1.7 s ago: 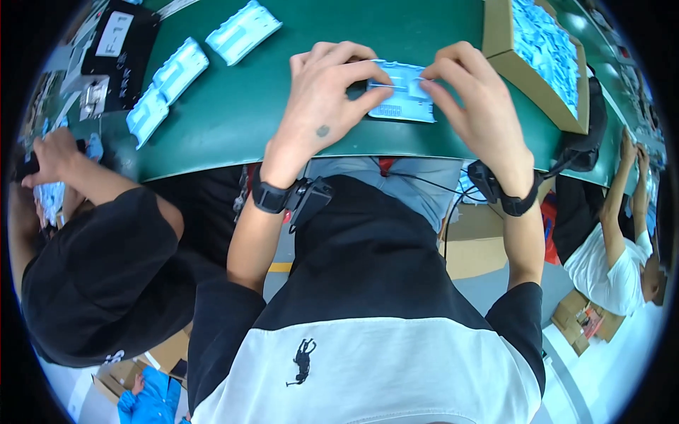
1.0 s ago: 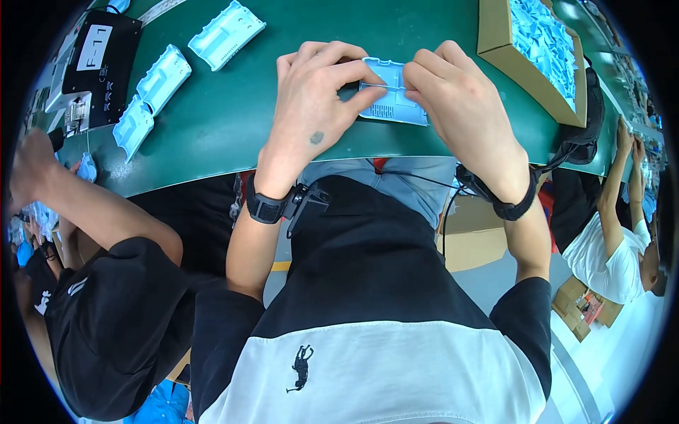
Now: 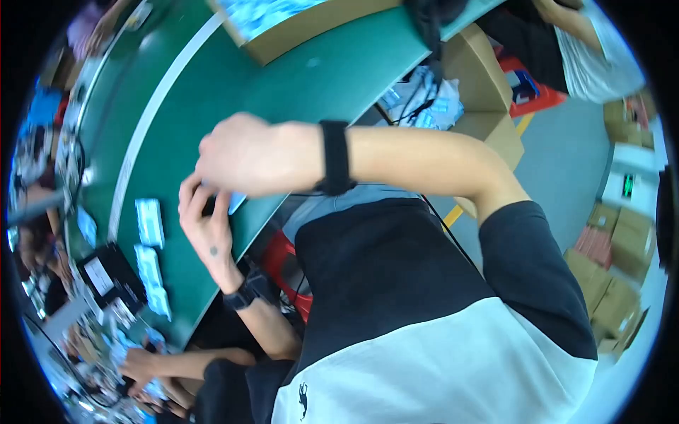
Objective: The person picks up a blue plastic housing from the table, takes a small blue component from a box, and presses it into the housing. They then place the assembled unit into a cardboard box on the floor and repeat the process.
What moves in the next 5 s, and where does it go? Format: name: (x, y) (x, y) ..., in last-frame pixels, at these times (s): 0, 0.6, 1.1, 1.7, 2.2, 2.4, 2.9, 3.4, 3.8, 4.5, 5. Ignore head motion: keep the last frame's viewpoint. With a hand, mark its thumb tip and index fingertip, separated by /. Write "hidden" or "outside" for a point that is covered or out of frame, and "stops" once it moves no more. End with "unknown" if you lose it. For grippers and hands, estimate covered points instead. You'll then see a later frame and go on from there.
blue plastic housing: (236, 200) (450, 137) hidden hidden hidden hidden hidden hidden hidden hidden hidden
blue plastic housing: (150, 222) (143, 227) (144, 228) (144, 232) (174, 192) (192, 181) (199, 177) (191, 175) (225, 163) (249, 160) (227, 168)
small blue component: hidden hidden hidden hidden hidden hidden hidden (298, 51) (312, 109) (239, 154) hidden
left hand: (231, 189)/(223, 182) (158, 236)/(141, 229) (158, 243)/(144, 238) (157, 248)/(145, 243) (190, 219)/(179, 207) (202, 212)/(194, 199) (207, 210)/(199, 198) (199, 208)/(192, 196) (234, 198)/(227, 188) (258, 192)/(251, 183) (228, 197)/(214, 180)
right hand: (245, 177)/(234, 175) (451, 143)/(453, 145) (406, 95)/(406, 93) (404, 96)/(404, 91) (509, 53)/(507, 45) outside (272, 0)/outside (286, 37)/(287, 26) (306, 103)/(305, 96) (257, 147)/(249, 144) (251, 148)/(236, 144)

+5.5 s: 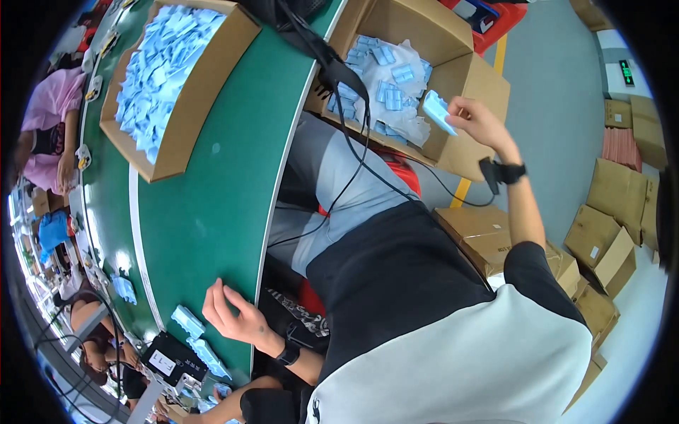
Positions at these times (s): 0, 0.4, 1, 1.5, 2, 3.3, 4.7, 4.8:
blue plastic housing: (439, 112) (369, 115) hidden hidden hidden hidden hidden hidden
left hand: (219, 293)/(213, 285) (220, 294)/(214, 287) (220, 306)/(214, 299) (218, 309)/(213, 305) (218, 310)/(213, 306) (220, 312)/(215, 310) (223, 312)/(217, 310) (225, 308)/(218, 305)
right hand: (445, 122)/(449, 122) (378, 118)/(378, 115) (394, 106)/(403, 103) (388, 117)/(391, 107) (382, 106)/(383, 100) (386, 68)/(396, 62) (412, 73)/(418, 61) (416, 73)/(422, 62)

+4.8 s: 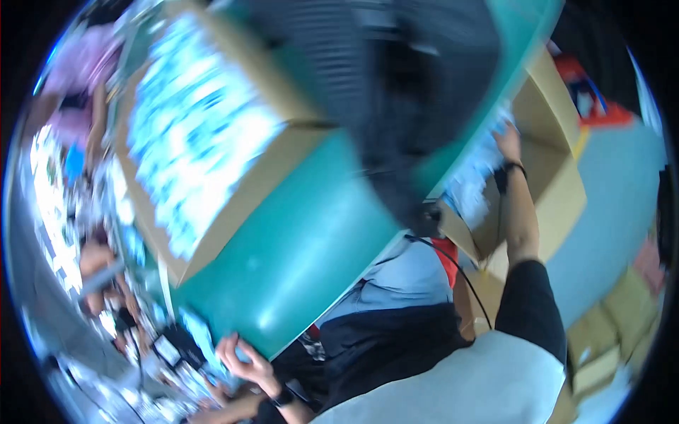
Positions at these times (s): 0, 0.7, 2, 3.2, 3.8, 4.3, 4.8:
blue plastic housing: hidden (129, 265) (188, 270) (233, 330) (240, 331) (240, 325) (252, 322)
small blue component: hidden hidden (160, 169) (249, 275) (238, 316) (239, 305) hidden
left hand: (240, 343)/(234, 338) (155, 277)/(148, 267) (173, 272)/(171, 263) (253, 323)/(245, 324) (251, 318)/(246, 319) (249, 312)/(245, 316) (258, 311)/(252, 311)
right hand: (491, 128)/(501, 117) (264, 234)/(256, 215) (158, 181)/(163, 170) (250, 274)/(246, 270) (251, 317)/(245, 320) (252, 307)/(246, 309) (264, 303)/(258, 303)

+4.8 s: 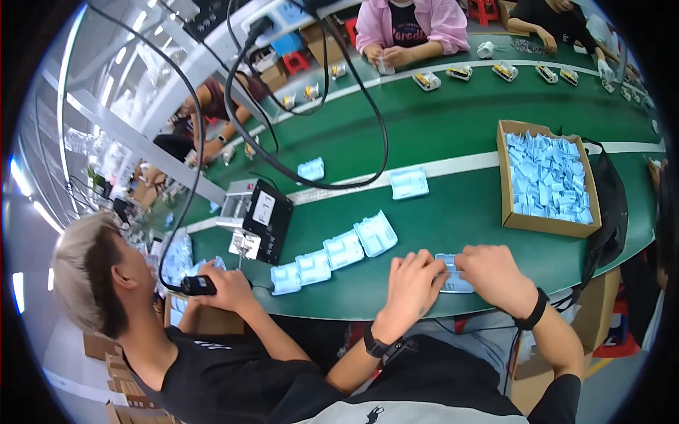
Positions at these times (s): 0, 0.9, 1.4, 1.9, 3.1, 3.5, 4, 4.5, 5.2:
blue plastic housing: (454, 273) (552, 363) (554, 309) hidden hidden hidden hidden hidden hidden
blue plastic housing: (410, 183) (410, 183) (387, 181) (408, 194) (439, 259) (438, 262) (443, 257) (441, 263) (445, 260)
small blue component: hidden hidden hidden hidden hidden (559, 182) (504, 251) (488, 251) (449, 251)
left hand: (444, 274)/(441, 270) (379, 182)/(376, 160) (365, 187)/(360, 167) (383, 215)/(377, 197) (439, 280)/(432, 256) (435, 282)/(432, 257) (437, 280)/(435, 254) (440, 284)/(434, 260) (443, 282)/(439, 258)
right hand: (465, 273)/(465, 269) (551, 367)/(552, 368) (556, 310)/(558, 311) (562, 303)/(562, 304) (553, 184)/(555, 181) (556, 186)/(559, 176) (512, 251)/(507, 244) (496, 250)/(492, 245) (462, 256)/(461, 252)

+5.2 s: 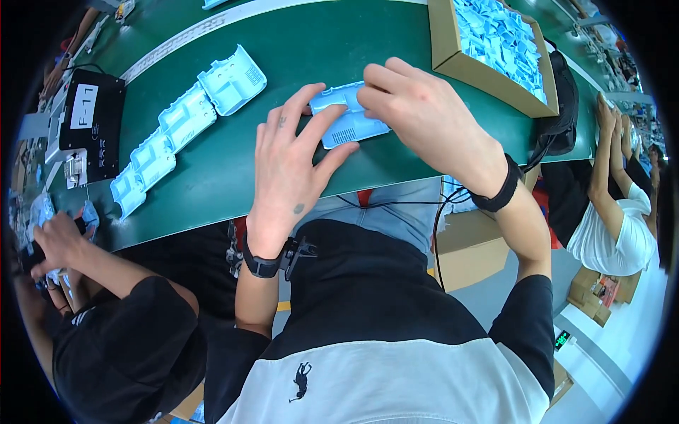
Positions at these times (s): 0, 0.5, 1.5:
blue plastic housing: (349, 114) (350, 115) (313, 128)
right hand: (378, 109)/(377, 103) (373, 104)/(378, 97) (337, 118)/(332, 108)

